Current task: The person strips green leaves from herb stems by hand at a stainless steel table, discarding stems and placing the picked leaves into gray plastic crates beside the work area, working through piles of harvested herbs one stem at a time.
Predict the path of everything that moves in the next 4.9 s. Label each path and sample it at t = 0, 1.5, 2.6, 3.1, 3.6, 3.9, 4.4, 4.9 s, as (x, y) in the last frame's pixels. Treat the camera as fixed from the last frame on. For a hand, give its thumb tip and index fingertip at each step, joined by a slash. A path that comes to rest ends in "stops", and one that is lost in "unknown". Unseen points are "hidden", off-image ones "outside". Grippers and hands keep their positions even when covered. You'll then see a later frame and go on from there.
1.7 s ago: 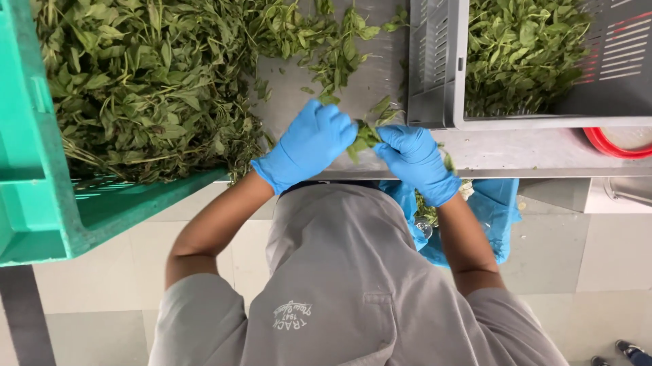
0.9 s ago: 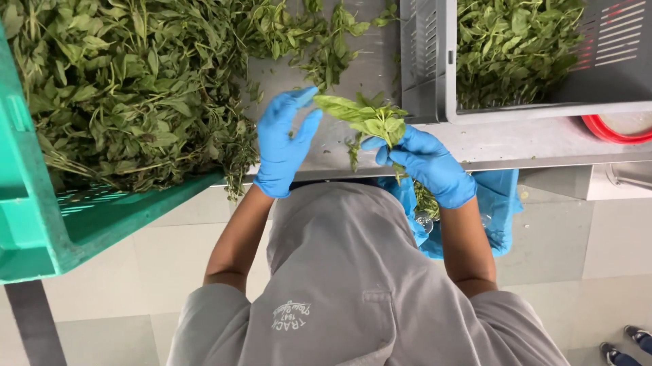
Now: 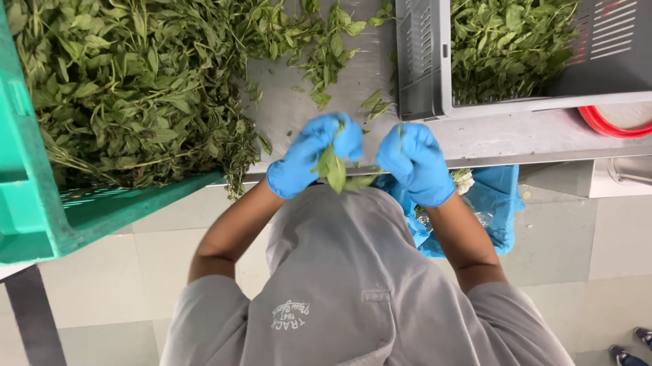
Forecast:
leafy herb sprig: (334, 166) (280, 155) hidden hidden hidden hidden hidden hidden
small pile of loose herb leaves: hidden hidden hidden (309, 72) (299, 64) (312, 92) (322, 104) (322, 104)
small leafy herb sprig: hidden hidden hidden hidden (310, 28) (310, 28) (319, 50) (366, 50)
left hand: (331, 134)/(339, 143) (272, 124)/(280, 134) (340, 103)/(334, 80) (276, 151)/(242, 115) (277, 68)/(270, 57) (303, 72)/(297, 64) (306, 57)/(310, 57) (311, 56)/(298, 33)
right hand: (409, 143)/(405, 160) (334, 142)/(342, 111) (371, 139)/(376, 130) (341, 53)/(338, 44) (302, 84)/(305, 70) (319, 104)/(323, 83) (331, 66)/(332, 55) (366, 72)/(370, 68)

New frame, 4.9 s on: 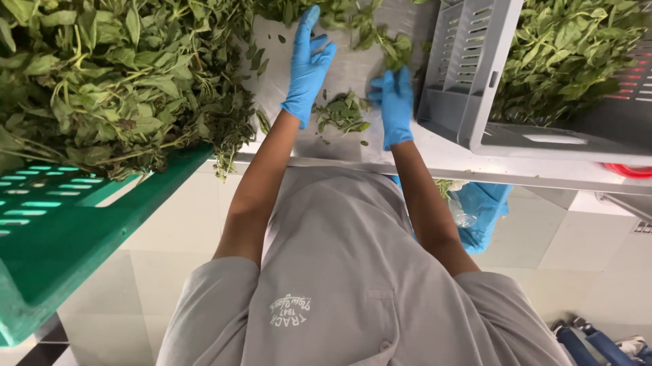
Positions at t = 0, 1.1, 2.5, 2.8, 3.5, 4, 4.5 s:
small leafy herb sprig: (395, 51) (403, 86) (416, 174) (439, 199) (433, 168) (403, 177) (381, 180)
left hand: (329, 47)/(318, 15) (376, 117)/(378, 95) (322, 107)/(325, 111) (404, 147)/(403, 143) (376, 110)/(375, 110) (379, 147)/(391, 129) (365, 174)/(362, 164)
right hand: (389, 75)/(394, 68) (387, 103)/(390, 98) (417, 179)/(413, 150) (423, 206)/(424, 164) (426, 171)/(419, 159) (396, 195)/(392, 172) (379, 182)/(375, 180)

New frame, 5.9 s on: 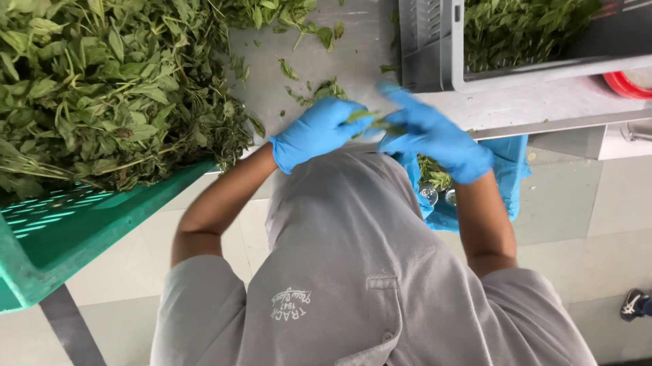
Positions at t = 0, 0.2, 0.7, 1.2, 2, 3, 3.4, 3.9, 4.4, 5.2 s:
small pile of loose herb leaves: (323, 94) (323, 94) (323, 94) (323, 94) (323, 94) (323, 94) (342, 10) outside hidden hidden
small leafy herb sprig: (367, 120) (364, 105) (367, 158) (245, 114) hidden hidden hidden hidden hidden hidden
left hand: (368, 125)/(365, 127) (368, 107)/(366, 111) (367, 163)/(374, 156) (254, 103)/(257, 122) (343, 87)/(314, 45) (321, 85)/(309, 55) (350, 70)/(347, 41) outside (424, 20)/outside (309, 109)/(285, 71)
right hand: (386, 146)/(378, 97) (409, 115)/(398, 102) (375, 155)/(382, 153) (523, 156)/(528, 161) (382, 33)/(390, 9) (368, 25)/outside (362, 66)/(365, 44) outside outside (365, 47)/(365, 12)

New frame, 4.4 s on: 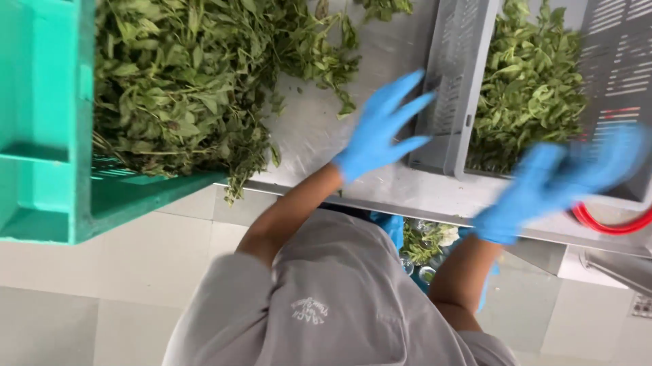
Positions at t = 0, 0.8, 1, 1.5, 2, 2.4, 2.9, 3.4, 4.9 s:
bunch of long-stemmed herbs: (321, 56) (321, 56) (321, 56) (324, 91) (377, 135) (355, 140) (362, 148) (335, 193) (358, 176)
left hand: (428, 141)/(430, 96) (316, 168)/(306, 133) (321, 148)/(307, 112) (313, 180)/(278, 138) (349, 140)/(341, 126) (342, 152)/(337, 137) (323, 167)/(315, 142) (340, 171)/(342, 162) (359, 167)/(360, 155)
right hand: (544, 143)/(579, 137) (375, 134)/(382, 109) (379, 119)/(382, 103) (346, 99)/(357, 96) (374, 149)/(378, 133) (355, 164)/(355, 153) (366, 170)/(367, 159) (347, 177)/(349, 157) (373, 165)/(377, 156)

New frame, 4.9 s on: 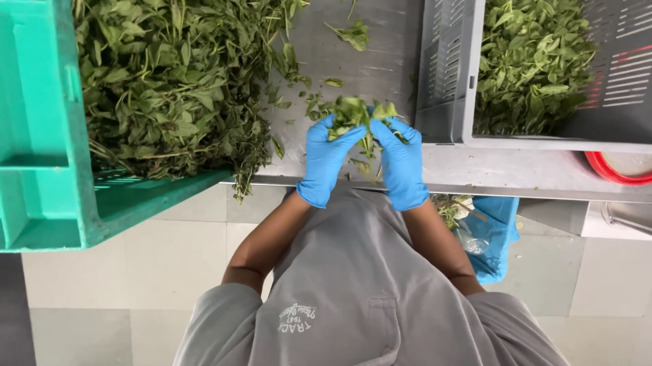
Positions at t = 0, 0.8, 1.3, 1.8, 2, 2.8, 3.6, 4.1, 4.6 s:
bunch of long-stemmed herbs: (362, 120) (387, 175) (376, 175) (372, 131) (370, 124) (379, 153) (387, 144) (414, 152) (379, 136)
left hand: (360, 131)/(359, 119) (379, 138)/(375, 142) (377, 154)/(369, 150) (343, 123)/(350, 108) (360, 134)/(352, 106) (357, 168)/(357, 162) (360, 141)/(363, 132) (363, 152)/(372, 144) (361, 124)/(356, 109)
right hand: (375, 129)/(378, 119) (395, 152)/(392, 147) (385, 150)/(386, 149) (394, 118)/(394, 111) (404, 116)/(399, 112) (368, 171)/(367, 163) (384, 151)/(375, 136) (403, 158)/(399, 146) (370, 152)/(365, 129)

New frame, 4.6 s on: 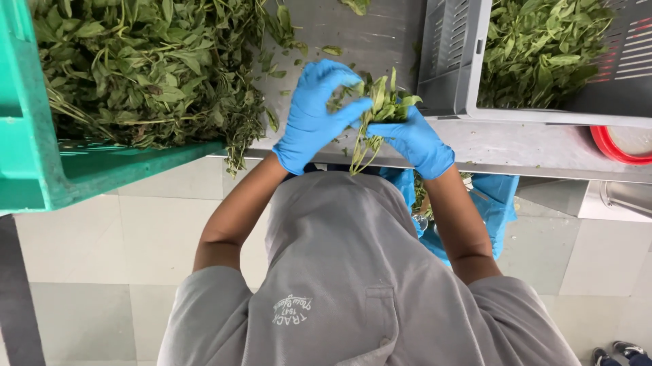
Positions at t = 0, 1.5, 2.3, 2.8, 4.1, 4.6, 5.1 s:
bunch of long-stemmed herbs: (381, 110) (411, 95) (414, 95) (391, 68) (371, 239) (418, 183) (397, 215)
left hand: (362, 95)/(356, 79) (352, 86)/(339, 65) (373, 119)/(375, 110) (364, 107)/(370, 103) (366, 231)/(375, 219) (273, 173)/(263, 182) (361, 198)/(363, 193)
right hand: (371, 128)/(367, 103) (400, 94)/(400, 80) (408, 116)/(411, 80) (370, 108)/(365, 101) (386, 222)/(388, 227) (466, 179)/(468, 192) (440, 197)/(441, 195)

